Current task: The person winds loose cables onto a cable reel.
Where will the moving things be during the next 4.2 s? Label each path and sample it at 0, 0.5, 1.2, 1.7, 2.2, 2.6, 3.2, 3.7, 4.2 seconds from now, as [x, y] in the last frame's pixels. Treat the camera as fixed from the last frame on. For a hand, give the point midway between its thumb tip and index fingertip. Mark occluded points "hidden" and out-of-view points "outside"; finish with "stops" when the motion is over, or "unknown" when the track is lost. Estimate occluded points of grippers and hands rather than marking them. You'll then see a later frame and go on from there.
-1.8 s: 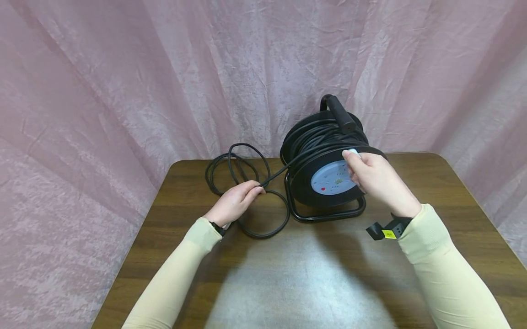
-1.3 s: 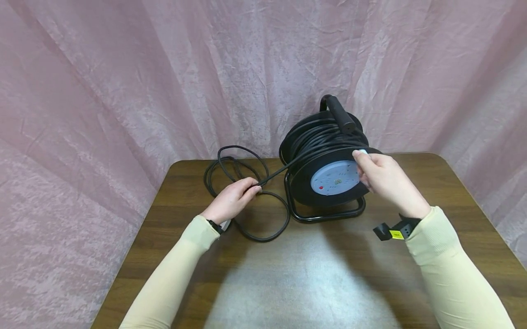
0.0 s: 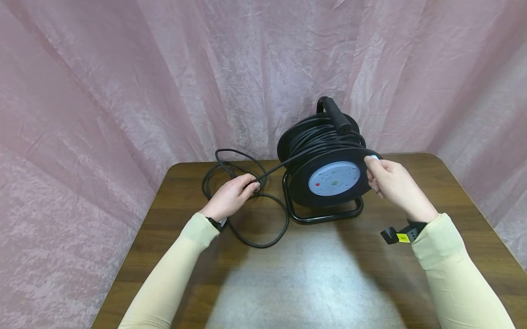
left hand: [254, 187] [256, 186] [256, 185] [257, 187] [253, 185] [249, 180] [242, 170] stops
right hand: [364, 170] [369, 173] [371, 180] [366, 190] [364, 196] [363, 198] [358, 202] [352, 206] [345, 210]

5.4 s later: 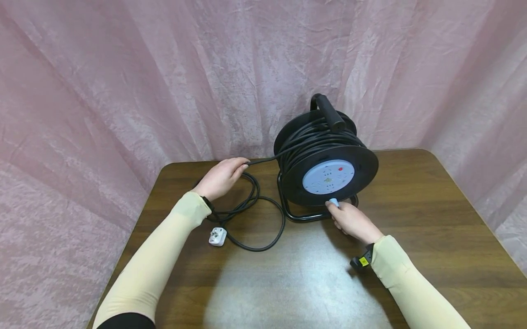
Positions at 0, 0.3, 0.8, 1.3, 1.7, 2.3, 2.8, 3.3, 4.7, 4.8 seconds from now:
left hand: [247, 165] [241, 166] [233, 167] [228, 171] [228, 174] [233, 172] [236, 171] [236, 173] [248, 171] [248, 170]
right hand: [329, 213] [325, 214] [321, 214] [319, 215] [315, 215] [307, 215] [301, 213] [296, 212] [287, 207] [287, 207]

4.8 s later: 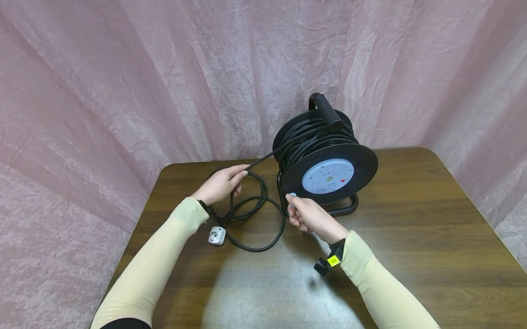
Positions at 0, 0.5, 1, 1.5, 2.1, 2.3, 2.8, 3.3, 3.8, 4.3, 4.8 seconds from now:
left hand: [248, 170] [248, 174] [249, 171] [250, 175] [250, 187] [250, 189] [251, 186] [251, 182] [250, 180] [248, 178] [242, 178]
right hand: [287, 207] [286, 204] [284, 200] [285, 195] [288, 187] [290, 185] [293, 182] [297, 178] [303, 175] [310, 171] [315, 169]

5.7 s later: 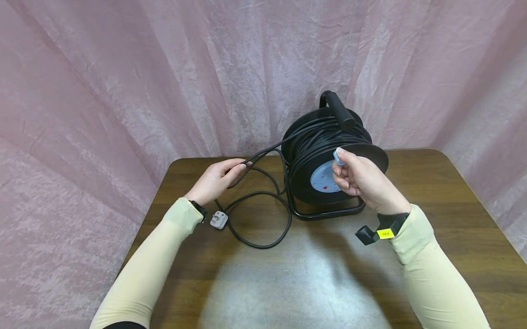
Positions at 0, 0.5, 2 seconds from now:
right hand: [335, 164] [337, 165] [358, 165]

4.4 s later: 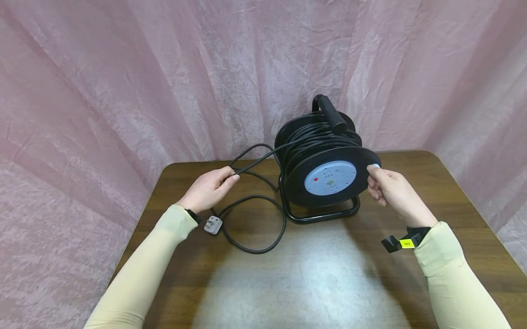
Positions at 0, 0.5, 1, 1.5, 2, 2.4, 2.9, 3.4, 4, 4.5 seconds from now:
black cable with white plug: [246, 196] [242, 190] [242, 188] [240, 188] [238, 189] [238, 190] [240, 190] stops
left hand: [234, 181] [231, 181] [232, 184] [230, 182] [236, 185] [240, 186] [248, 183] [247, 186] stops
right hand: [366, 179] [367, 180] [366, 183] [365, 186] [363, 188] [362, 190] [357, 197] [350, 202] [338, 209] [332, 211]

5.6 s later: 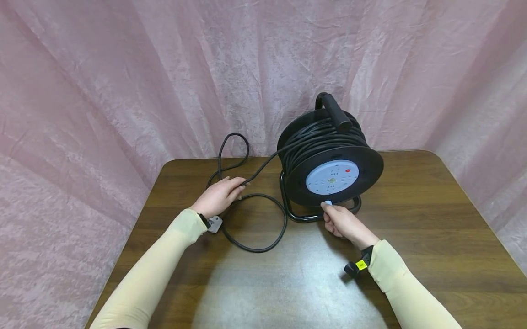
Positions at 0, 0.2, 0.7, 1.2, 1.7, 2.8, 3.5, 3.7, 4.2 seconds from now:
left hand: [245, 187] [248, 185] [254, 184] [254, 188] [246, 188] [256, 181] [252, 179] [247, 178] [246, 182]
right hand: [321, 213] [318, 213] [315, 213] [308, 213] [301, 212] [291, 208] [289, 204] [289, 203] [289, 197]

